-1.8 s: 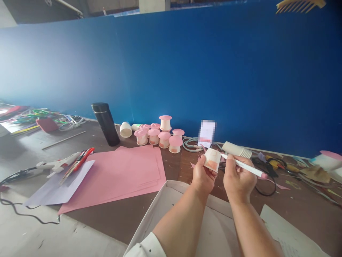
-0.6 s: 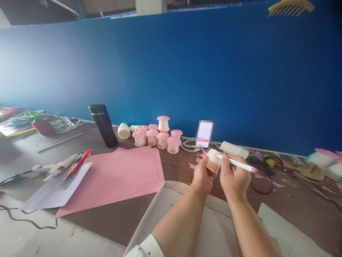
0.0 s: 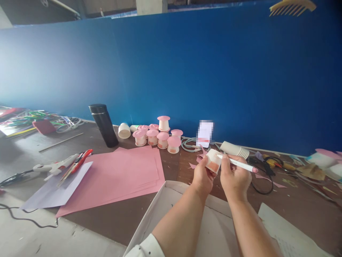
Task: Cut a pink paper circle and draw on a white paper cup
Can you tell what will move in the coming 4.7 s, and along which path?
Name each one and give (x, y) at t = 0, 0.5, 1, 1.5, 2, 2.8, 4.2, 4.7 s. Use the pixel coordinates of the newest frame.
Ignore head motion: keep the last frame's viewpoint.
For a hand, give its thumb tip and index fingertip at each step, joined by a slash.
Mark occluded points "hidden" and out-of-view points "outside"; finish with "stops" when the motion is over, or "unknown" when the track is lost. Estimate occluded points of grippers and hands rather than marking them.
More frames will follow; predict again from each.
white paper cup with drawing: (213, 161) (213, 161) (212, 161) (211, 161) (211, 160) (207, 156) (208, 150) (211, 152)
white marker with pink end: (238, 163) (238, 163) (238, 164) (238, 163) (244, 166) (236, 161) (224, 153) (226, 153)
left hand: (206, 155)/(210, 156) (205, 155)/(209, 156) (205, 154)/(209, 156) (204, 154)/(209, 156) (203, 154)/(207, 155) (200, 151)/(207, 152) (201, 145)/(209, 145) (204, 144)/(214, 146)
right hand: (225, 155)/(224, 157) (225, 156)/(224, 158) (225, 156)/(225, 158) (225, 156)/(224, 158) (231, 154)/(230, 156) (226, 150)/(224, 152) (220, 143)/(215, 142) (221, 143)/(215, 143)

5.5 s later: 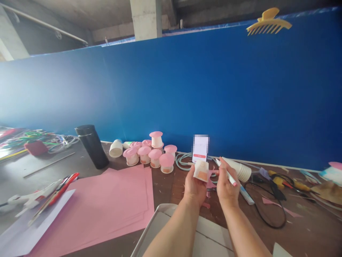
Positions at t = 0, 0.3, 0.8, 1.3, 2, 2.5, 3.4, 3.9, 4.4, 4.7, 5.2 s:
right hand: (221, 165)/(219, 159) (214, 166)/(214, 165) (214, 165)/(215, 166) (214, 165)/(215, 167) (214, 165)/(215, 167) (213, 165)/(214, 167) (213, 166)/(214, 168) stops

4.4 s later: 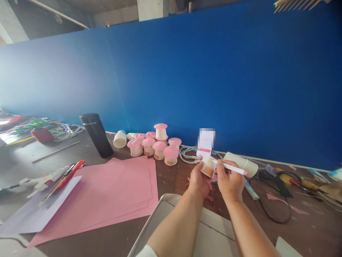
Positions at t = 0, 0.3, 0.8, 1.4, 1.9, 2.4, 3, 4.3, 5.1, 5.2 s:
white paper cup with drawing: (208, 167) (208, 167) (208, 167) (208, 167) (206, 165) (206, 165) (216, 172) (214, 170) (211, 169) (211, 168)
white marker with pink end: (231, 167) (230, 167) (230, 167) (229, 168) (234, 168) (234, 171) hidden (236, 175) (231, 182) (232, 182)
left hand: (203, 161)/(208, 159) (203, 161)/(208, 159) (203, 161)/(209, 159) (203, 162)/(210, 161) (199, 160)/(203, 158) (199, 159)/(206, 157) (205, 159)/(222, 163) (215, 168)/(216, 162) stops
right hand: (219, 161)/(219, 163) (218, 161)/(219, 163) (218, 161)/(218, 163) (217, 162)/(218, 164) (222, 159)/(221, 160) (226, 162)/(227, 160) (228, 165)/(221, 161) (232, 166)/(231, 162) (221, 171)/(223, 170) (220, 171)/(222, 170)

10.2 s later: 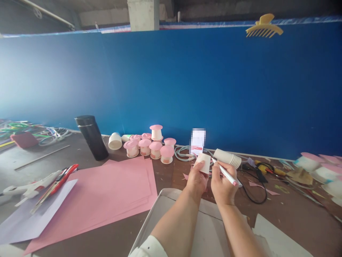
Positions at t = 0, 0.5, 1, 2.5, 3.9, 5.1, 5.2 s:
white paper cup with drawing: (203, 163) (206, 164) (220, 176) (208, 167) stops
white marker with pink end: (225, 173) (230, 172) (240, 170) (229, 171) stops
left hand: (204, 161)/(201, 157) (206, 162)/(204, 159) (217, 171)/(218, 168) (211, 166)/(209, 160) stops
right hand: (216, 163)/(217, 163) (219, 162)/(220, 163) (234, 161)/(232, 158) (218, 163)/(218, 164) stops

